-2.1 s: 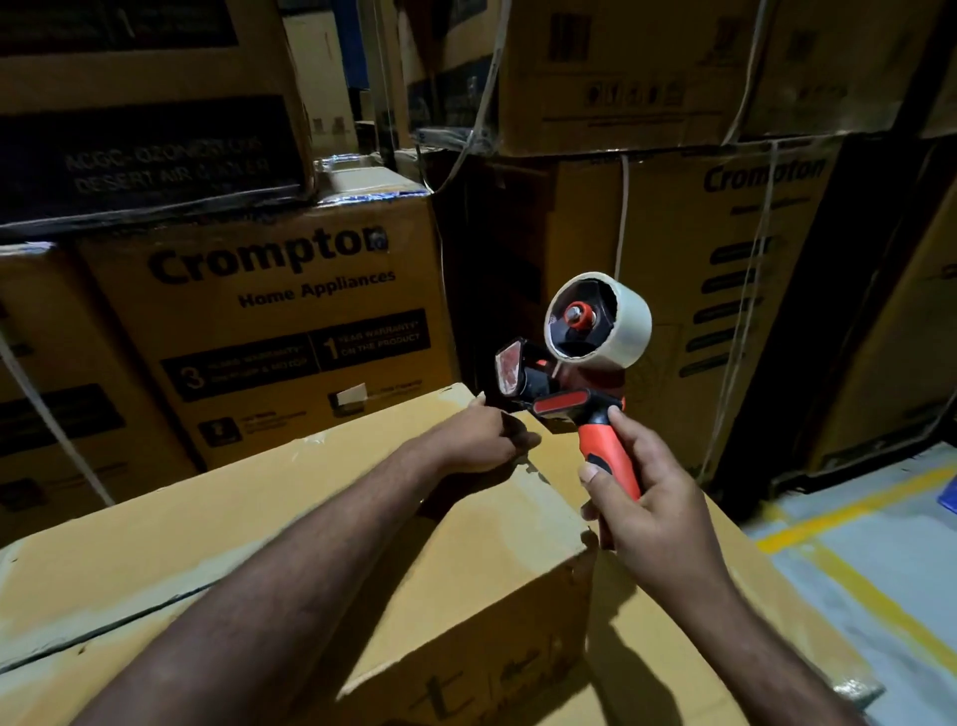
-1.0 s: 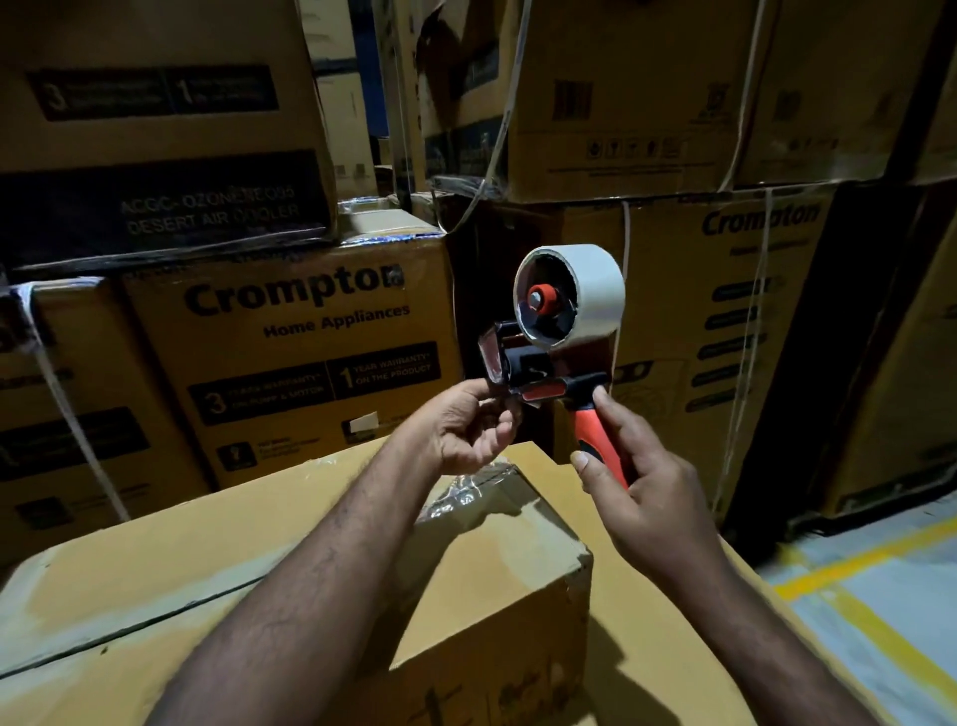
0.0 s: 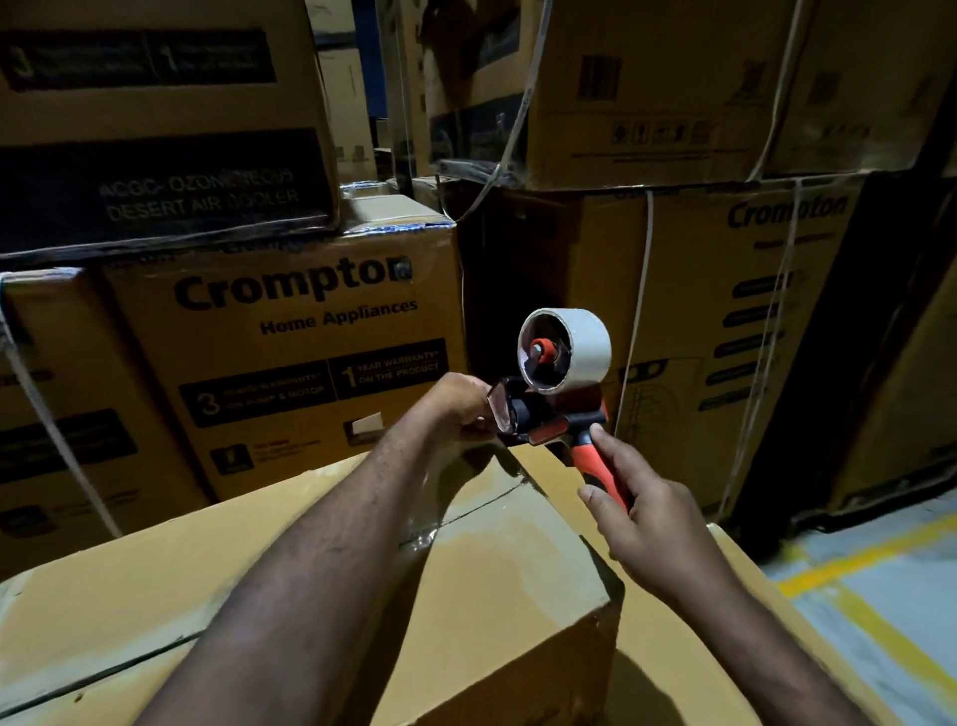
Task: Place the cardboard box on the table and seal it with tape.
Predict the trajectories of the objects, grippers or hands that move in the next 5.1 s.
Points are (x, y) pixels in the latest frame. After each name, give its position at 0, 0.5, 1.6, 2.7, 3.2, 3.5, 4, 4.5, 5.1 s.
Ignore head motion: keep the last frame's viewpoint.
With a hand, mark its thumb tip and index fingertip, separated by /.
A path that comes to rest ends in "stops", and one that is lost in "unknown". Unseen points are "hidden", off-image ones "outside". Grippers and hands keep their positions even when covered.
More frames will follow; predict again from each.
red tape dispenser with tape roll: (561, 401) (542, 427) (556, 435) (618, 470) (669, 518) (690, 556) (722, 573) (751, 605) outside
left hand: (497, 412)/(503, 414) (477, 398)/(479, 396) (477, 390)/(461, 399) (565, 471)/(571, 467) (563, 472)/(551, 487) (559, 472)/(551, 483) (608, 619)/(594, 515) (604, 621)/(589, 526) (606, 633)/(593, 517)
right hand: (584, 490)/(596, 422) (577, 506)/(586, 434) (586, 511)/(593, 439) (669, 558)/(657, 473) (730, 633)/(711, 528) (752, 702)/(740, 573) (791, 700)/(772, 591) outside/(793, 626) outside

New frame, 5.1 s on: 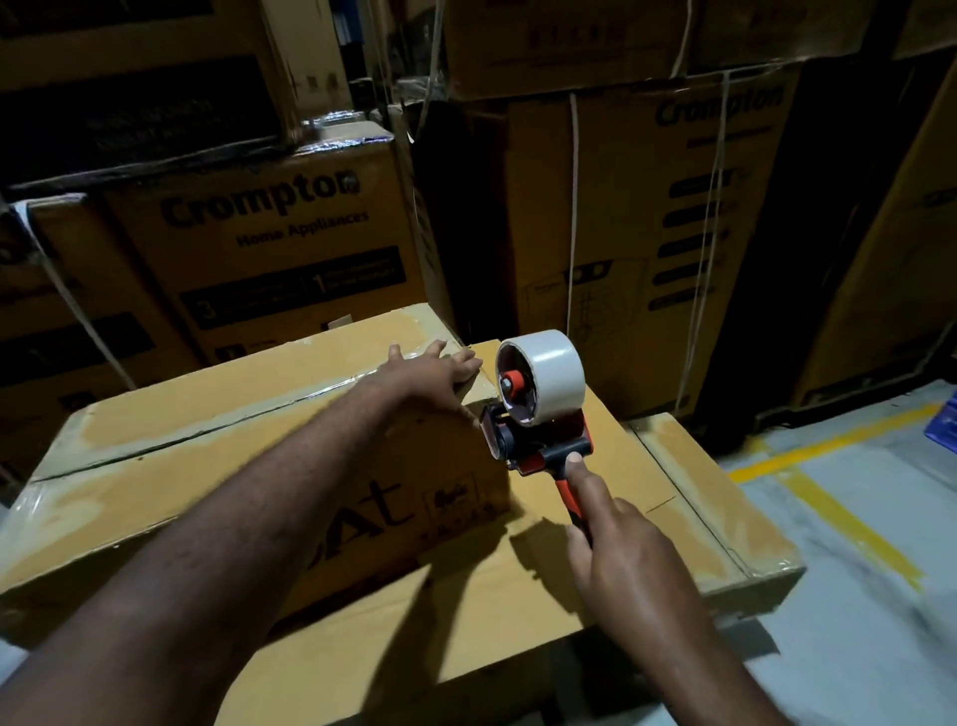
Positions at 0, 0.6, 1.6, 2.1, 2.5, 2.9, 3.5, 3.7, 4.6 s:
red tape dispenser with tape roll: (540, 421) (534, 429) (522, 423) (529, 439) (582, 403) (508, 404) (495, 442) (498, 449) (502, 440)
left hand: (476, 421)/(480, 354) (509, 427)/(514, 385) (484, 433)/(488, 384) (495, 434)/(505, 376) (483, 435)/(490, 387) (432, 416)/(436, 417) (431, 414)/(429, 389) (435, 419)/(430, 381) (414, 365)/(387, 345)
right hand: (564, 514)/(583, 436) (553, 514)/(569, 445) (544, 509)/(552, 443) (543, 527)/(553, 463) (576, 477)/(600, 423) (493, 453)/(511, 414) (481, 458)/(489, 446) (483, 465)/(488, 464) (385, 395)/(410, 358)

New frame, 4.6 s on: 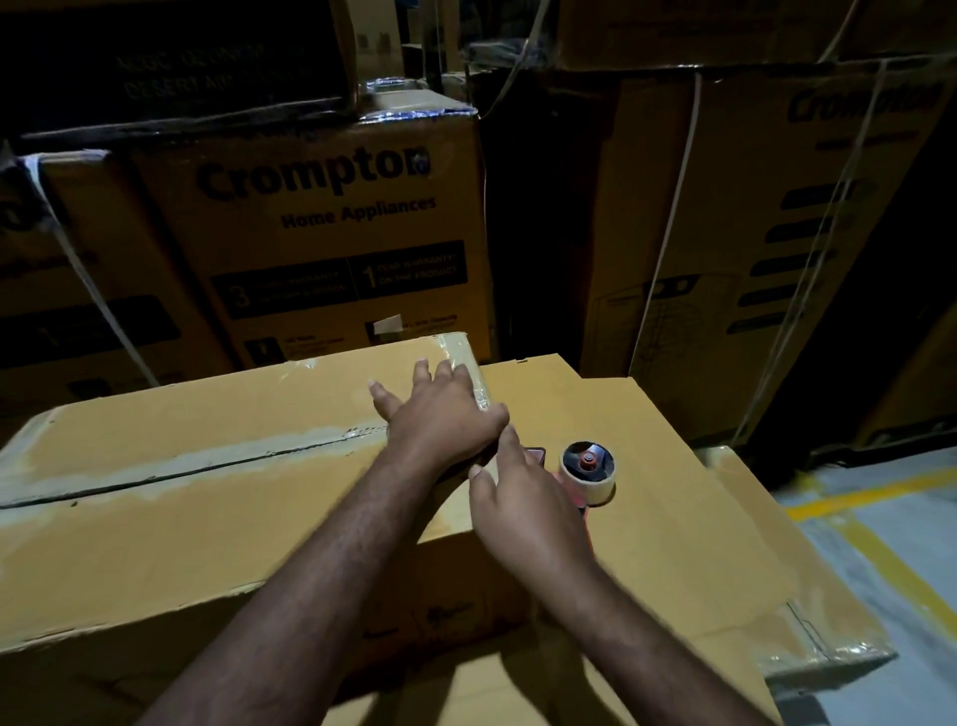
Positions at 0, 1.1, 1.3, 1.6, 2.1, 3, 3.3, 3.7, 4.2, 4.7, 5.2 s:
large boAt cardboard box: (262, 516) (262, 516) (262, 516) (262, 516) (299, 526) (149, 547) (149, 547) (149, 547) (229, 521) (270, 546) (317, 602)
left hand: (499, 405)/(460, 371) (474, 331)/(461, 336) (486, 330)/(470, 343) (475, 353)/(463, 328) outside outside outside outside outside (246, 585)/(132, 611) (421, 715)/(203, 697)
right hand: (478, 459)/(506, 406) (483, 415)/(481, 392) (478, 392)/(469, 401) (480, 389)/(482, 400) (458, 401)/(467, 366) outside outside/(4, 451) (40, 423)/(59, 401) (368, 359)/(398, 346) (465, 372)/(487, 361) (485, 435)/(486, 417)

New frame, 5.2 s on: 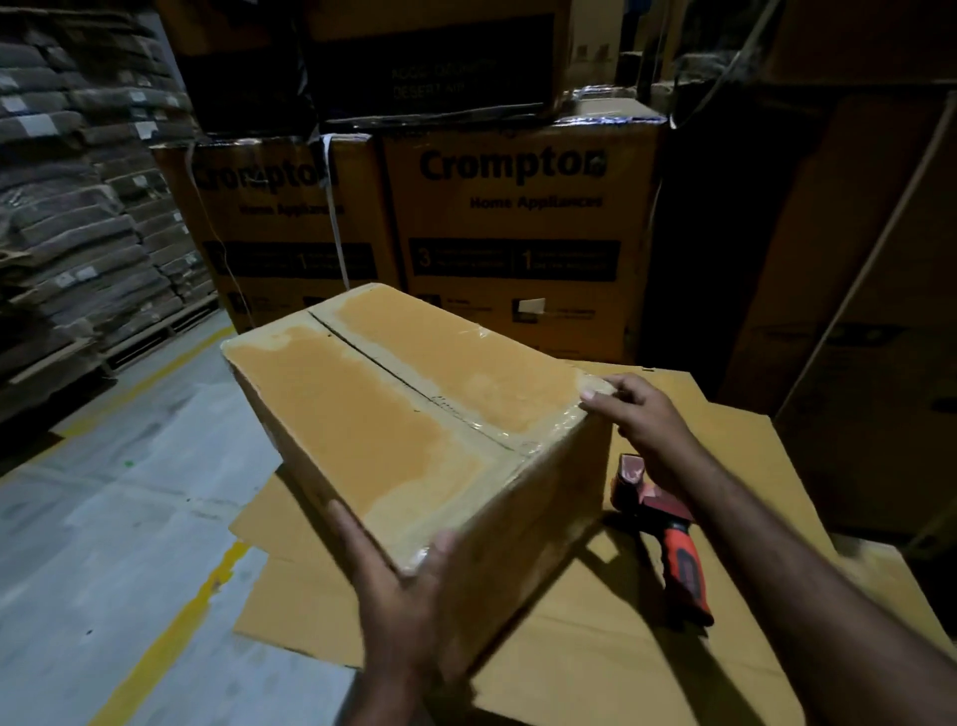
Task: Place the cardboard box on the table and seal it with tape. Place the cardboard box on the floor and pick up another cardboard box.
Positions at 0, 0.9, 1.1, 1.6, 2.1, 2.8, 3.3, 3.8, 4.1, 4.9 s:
large boAt cardboard box: (426, 442) (423, 393) (514, 384) outside outside outside outside outside stops
left hand: (470, 539)/(346, 484) (181, 361)/(261, 287) (275, 293)/(347, 243) (762, 301)/(801, 344) outside outside outside/(913, 698) outside outside/(894, 610) outside
right hand: (581, 396)/(588, 386) (606, 308)/(662, 283) (771, 303)/(862, 268) unknown

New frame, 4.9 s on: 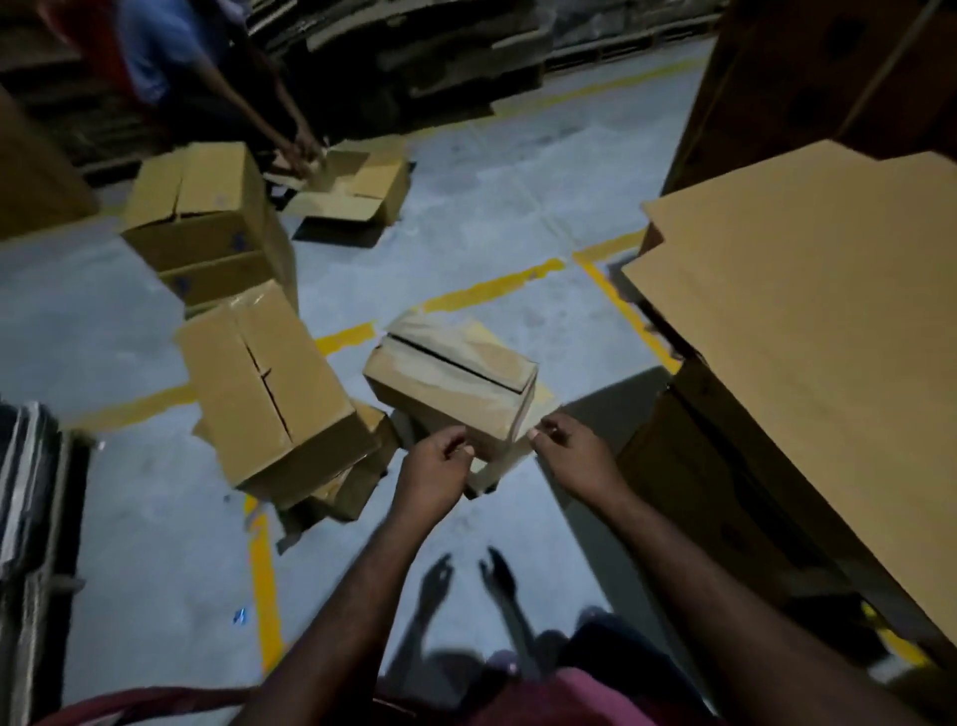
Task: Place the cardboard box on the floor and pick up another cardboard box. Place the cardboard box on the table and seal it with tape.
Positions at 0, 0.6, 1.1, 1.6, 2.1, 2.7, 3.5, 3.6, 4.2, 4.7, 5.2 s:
small torn cardboard box with white label: (452, 382) (448, 400) (433, 394) (472, 374) (542, 203) (951, 270) outside outside outside outside outside
left hand: (469, 447)/(470, 433) (503, 405)/(491, 414) (476, 382)/(465, 400) (417, 269)/(402, 274) (474, 24)/(448, 19) outside/(936, 74) outside outside outside outside outside
right hand: (530, 434)/(538, 426) (517, 373)/(525, 363) (497, 352)/(507, 337) (468, 261)/(476, 244) (562, 40)/(590, 13) outside outside outside outside outside outside

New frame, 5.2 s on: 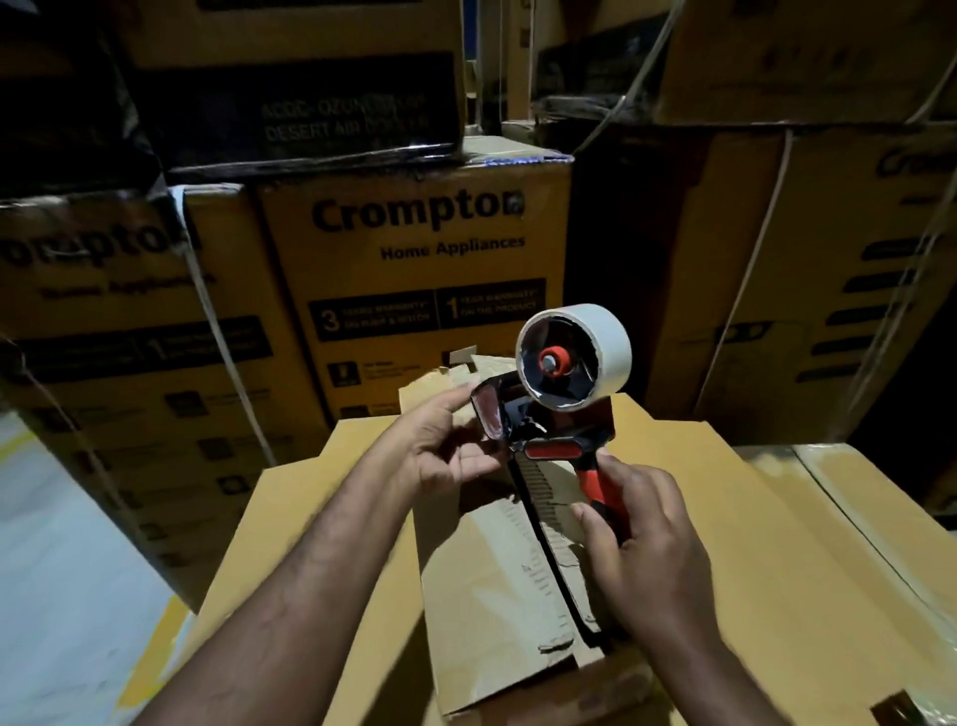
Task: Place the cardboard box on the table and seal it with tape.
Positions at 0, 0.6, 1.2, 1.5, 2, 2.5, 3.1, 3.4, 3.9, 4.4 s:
red tape dispenser with tape roll: (556, 415) (522, 378) (515, 364) (522, 364) (504, 364) (495, 367) (494, 376) (496, 376) (486, 373) (482, 373)
left hand: (496, 385)/(499, 425) (488, 355)/(500, 389) (457, 369)/(464, 370) (469, 374)/(470, 371) (455, 365)/(464, 366) (452, 361)/(467, 363) (455, 364)/(469, 372) (461, 371)/(471, 377) (466, 359)/(466, 363) (450, 379)/(457, 388)
right hand: (576, 514)/(599, 456) (526, 455)/(552, 401) (489, 416)/(519, 394) (495, 409)/(528, 398) (475, 411)/(514, 388) (468, 415)/(496, 370) (477, 431)/(498, 390) (478, 428)/(499, 387) (471, 414)/(493, 372) (475, 419)/(490, 370)

